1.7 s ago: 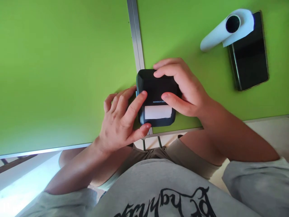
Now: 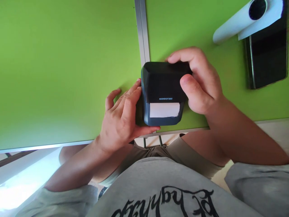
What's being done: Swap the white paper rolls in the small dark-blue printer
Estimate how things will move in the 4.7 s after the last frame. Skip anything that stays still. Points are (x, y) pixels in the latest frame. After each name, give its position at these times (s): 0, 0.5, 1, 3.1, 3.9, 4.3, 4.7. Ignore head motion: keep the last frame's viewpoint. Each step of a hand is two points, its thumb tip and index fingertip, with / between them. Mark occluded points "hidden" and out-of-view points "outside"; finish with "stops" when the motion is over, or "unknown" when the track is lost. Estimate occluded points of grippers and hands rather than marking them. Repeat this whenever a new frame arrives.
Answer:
small dark-blue printer with hinged lid: (164, 93) (164, 94) (164, 94) (163, 74) (162, 75) (164, 77) (164, 78)
thick white paper roll with small core: (164, 110) (164, 110) (164, 110) (164, 110) (188, 78) (241, 32) (218, 38)
left hand: (160, 129)/(144, 84) (161, 132)/(146, 82) (160, 132)/(147, 83) (159, 130)/(143, 86) (161, 133)/(144, 86) stops

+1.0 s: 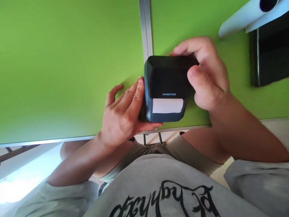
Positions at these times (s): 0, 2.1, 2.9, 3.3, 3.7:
small dark-blue printer with hinged lid: (168, 89) (168, 68) (166, 70) (168, 72) (168, 73)
thick white paper roll with small core: (168, 106) (168, 106) (197, 70) (253, 22) (227, 30)
left hand: (163, 128)/(151, 78) (161, 126)/(146, 81) (163, 129)/(147, 81) stops

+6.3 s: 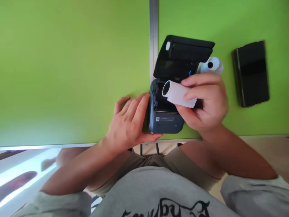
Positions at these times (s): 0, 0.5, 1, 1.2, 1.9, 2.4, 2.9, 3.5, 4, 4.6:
small dark-blue printer with hinged lid: (168, 99) (170, 100) (169, 101) (169, 101) (170, 89) (170, 95) (170, 95) (171, 95) (171, 93) (171, 89)
thin white paper roll with wide black core: (179, 94) (181, 91) (178, 93) (176, 93) (169, 102) (175, 94) (174, 94) (174, 95) (168, 96) (169, 97)
left hand: (164, 135)/(151, 96) (164, 134)/(152, 95) (164, 134)/(151, 95) (164, 135)/(151, 95) (162, 134)/(167, 107) (161, 134)/(166, 109) (161, 133)/(167, 108) (161, 134)/(167, 108) (161, 133)/(166, 108) (161, 133)/(164, 105)
right hand: (174, 100)/(181, 99) (179, 95)/(183, 98) (177, 97)/(180, 100) (176, 96)/(177, 100) (173, 114)/(176, 117) (185, 101)/(185, 102) (194, 96)/(188, 99) (196, 99)/(190, 96) (173, 100)/(174, 96) (177, 92)/(174, 96)

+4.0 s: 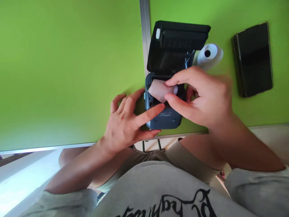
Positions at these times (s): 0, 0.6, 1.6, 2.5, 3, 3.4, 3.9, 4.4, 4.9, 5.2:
small dark-blue printer with hinged lid: (166, 87) (166, 84) (167, 84) (166, 98) stops
thin white paper roll with wide black core: (163, 90) (164, 92) (167, 104) (168, 118) stops
left hand: (159, 130)/(162, 104) (159, 130)/(159, 100) (157, 130)/(165, 111) (159, 130)/(162, 101) (159, 130)/(162, 101) (159, 130)/(162, 101) (159, 130)/(162, 101) (158, 129)/(161, 102) (159, 129)/(161, 101) (162, 134)/(147, 87)
right hand: (168, 95)/(169, 91) (172, 86)/(169, 91) (189, 91)/(197, 53) (173, 88)/(193, 99) (173, 88)/(201, 102) (173, 88)/(202, 100) (173, 88)/(203, 100) (173, 91)/(204, 102) (173, 91)/(202, 104) (174, 90)/(201, 104)

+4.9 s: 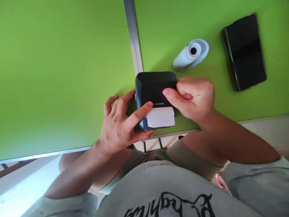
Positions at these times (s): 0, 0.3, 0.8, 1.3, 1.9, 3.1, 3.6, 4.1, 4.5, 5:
small dark-blue printer with hinged lid: (156, 99) (156, 100) (156, 99) (156, 100) (156, 99) (157, 99) (157, 81) (157, 83) (157, 80) (156, 87)
thin white paper roll with wide black core: (161, 118) (161, 118) (161, 118) (161, 118) (161, 118) (161, 118) (161, 118) (157, 102) (166, 99) (214, 61)
left hand: (153, 129)/(151, 102) (156, 134)/(135, 89) (155, 132)/(137, 89) (155, 132)/(139, 90) (156, 129)/(138, 89) (154, 133)/(140, 92) (155, 132)/(140, 92) stops
right hand: (161, 91)/(192, 102) (161, 89)/(190, 102) (167, 94)/(194, 105) (171, 90)/(189, 108) (168, 89)/(193, 103) (183, 90)/(183, 107) (186, 82)/(174, 73) (157, 95)/(157, 96) (166, 101)/(163, 97) unknown

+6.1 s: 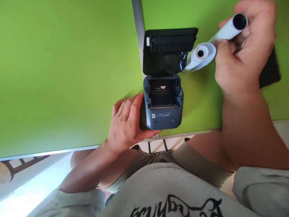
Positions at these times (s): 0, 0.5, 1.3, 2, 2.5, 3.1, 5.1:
small dark-blue printer with hinged lid: (164, 86) (164, 86) (164, 86) (164, 86) (163, 87) (163, 84) (165, 97)
thick white paper roll with small core: (200, 57) (200, 57) (199, 61) (195, 64) (185, 73) (165, 91) (167, 111)
left hand: (161, 128)/(146, 93) (161, 128)/(146, 94) (162, 129)/(146, 94) (163, 130)/(146, 93) (162, 130)/(146, 93) (162, 131)/(146, 94) (157, 129)/(161, 115)

